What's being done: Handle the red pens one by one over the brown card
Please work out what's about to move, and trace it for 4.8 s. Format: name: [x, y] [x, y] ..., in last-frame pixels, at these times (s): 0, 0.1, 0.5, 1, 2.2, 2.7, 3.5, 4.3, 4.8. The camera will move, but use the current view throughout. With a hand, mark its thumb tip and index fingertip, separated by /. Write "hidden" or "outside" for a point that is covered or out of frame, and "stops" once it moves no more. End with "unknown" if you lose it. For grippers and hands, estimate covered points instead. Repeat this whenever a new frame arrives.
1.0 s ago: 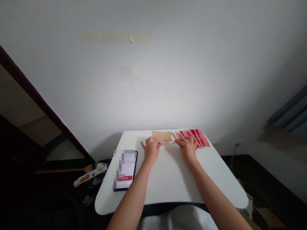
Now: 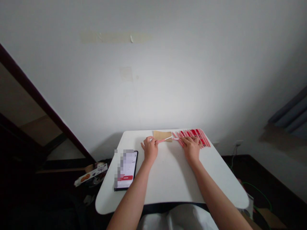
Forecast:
red pen barrel: [178, 139] [178, 139] [178, 138] [177, 139] [171, 145] [169, 145] [170, 146] [174, 141] [172, 145]
white pen refill: [166, 139] [166, 139] [159, 137] [156, 138] stops
left hand: [157, 142]/[157, 142] [157, 142]/[157, 142] [154, 141]/[153, 142] [155, 142]/[152, 144] [163, 147]/[163, 144] [163, 147]/[163, 145] [164, 147]/[164, 146] [161, 145]/[161, 148] [164, 148]/[164, 146]
right hand: [182, 140]/[180, 139] [182, 140]/[181, 138] [181, 140]/[180, 138] [181, 140]/[179, 139] [175, 144]/[172, 143] [174, 144]/[171, 142] [173, 144]/[171, 142] [177, 141]/[176, 141] [175, 143]/[173, 142]

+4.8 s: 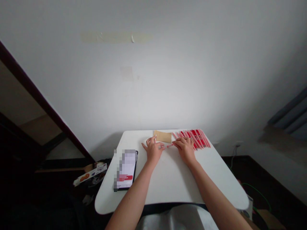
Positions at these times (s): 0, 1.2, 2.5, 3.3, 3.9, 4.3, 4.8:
pink pen grip section: hidden hidden hidden [155, 144] [156, 144] [157, 142] [163, 146]
white pen refill: [155, 138] [155, 138] [155, 138] [155, 138] [156, 138] [160, 137] [168, 144]
left hand: [164, 148]/[163, 146] [164, 147]/[163, 147] [157, 144]/[157, 141] [155, 143]/[154, 144] [155, 142]/[154, 145] [158, 141]/[156, 143] [164, 145]/[163, 145]
right hand: [175, 143]/[173, 142] [178, 142]/[176, 141] [172, 148]/[170, 147] [170, 147]/[167, 146] [174, 146]/[172, 148] [174, 145]/[172, 146] [174, 145]/[172, 140]

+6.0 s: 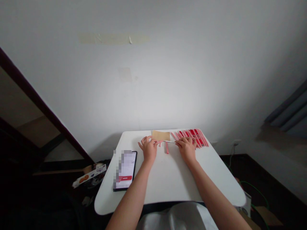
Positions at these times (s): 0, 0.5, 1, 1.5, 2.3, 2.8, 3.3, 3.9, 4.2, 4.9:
white pen refill: [169, 142] [172, 140] [171, 140] [171, 140] [167, 142] [170, 140] [170, 140] [166, 144] [164, 141] [158, 140]

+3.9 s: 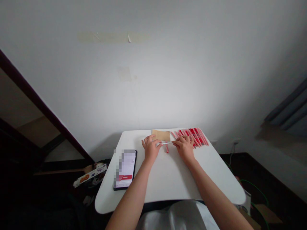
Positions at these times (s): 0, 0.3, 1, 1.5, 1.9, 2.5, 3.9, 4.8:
pink pen grip section: hidden hidden hidden hidden [154, 145] [154, 145] [154, 144] [160, 141]
white pen refill: [166, 143] [164, 141] [158, 139] stops
left hand: [162, 145]/[161, 143] [160, 143]/[160, 144] [158, 146]/[156, 145] [156, 142]/[155, 143] [149, 142]/[149, 138] [149, 142]/[149, 139] [153, 141]/[153, 137] [162, 143]/[162, 143]

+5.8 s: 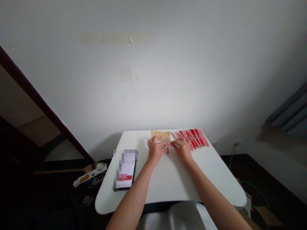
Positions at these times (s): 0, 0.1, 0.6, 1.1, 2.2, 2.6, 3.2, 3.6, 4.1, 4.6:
red pen barrel: [167, 149] [167, 149] [167, 149] [167, 149] [167, 149] [169, 150] [169, 146] stops
left hand: [166, 147]/[167, 146] [166, 147]/[167, 146] [166, 146]/[167, 145] [166, 146]/[166, 145] [163, 143]/[163, 143] [162, 142]/[161, 142] [162, 142]/[161, 141] [162, 142]/[162, 141] [164, 143]/[163, 142] [165, 144]/[165, 143]

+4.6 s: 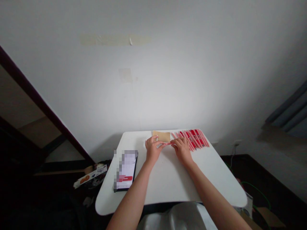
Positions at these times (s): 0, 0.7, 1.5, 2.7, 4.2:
red pen barrel: [169, 144] [174, 141] [171, 145] [168, 150] [168, 150]
white pen refill: [157, 138] [157, 138] [157, 138] [157, 141] [167, 145]
left hand: [165, 145]/[164, 143] [159, 145]/[159, 142] [158, 146]/[158, 143] [158, 146]/[157, 143] [164, 145]/[164, 144]

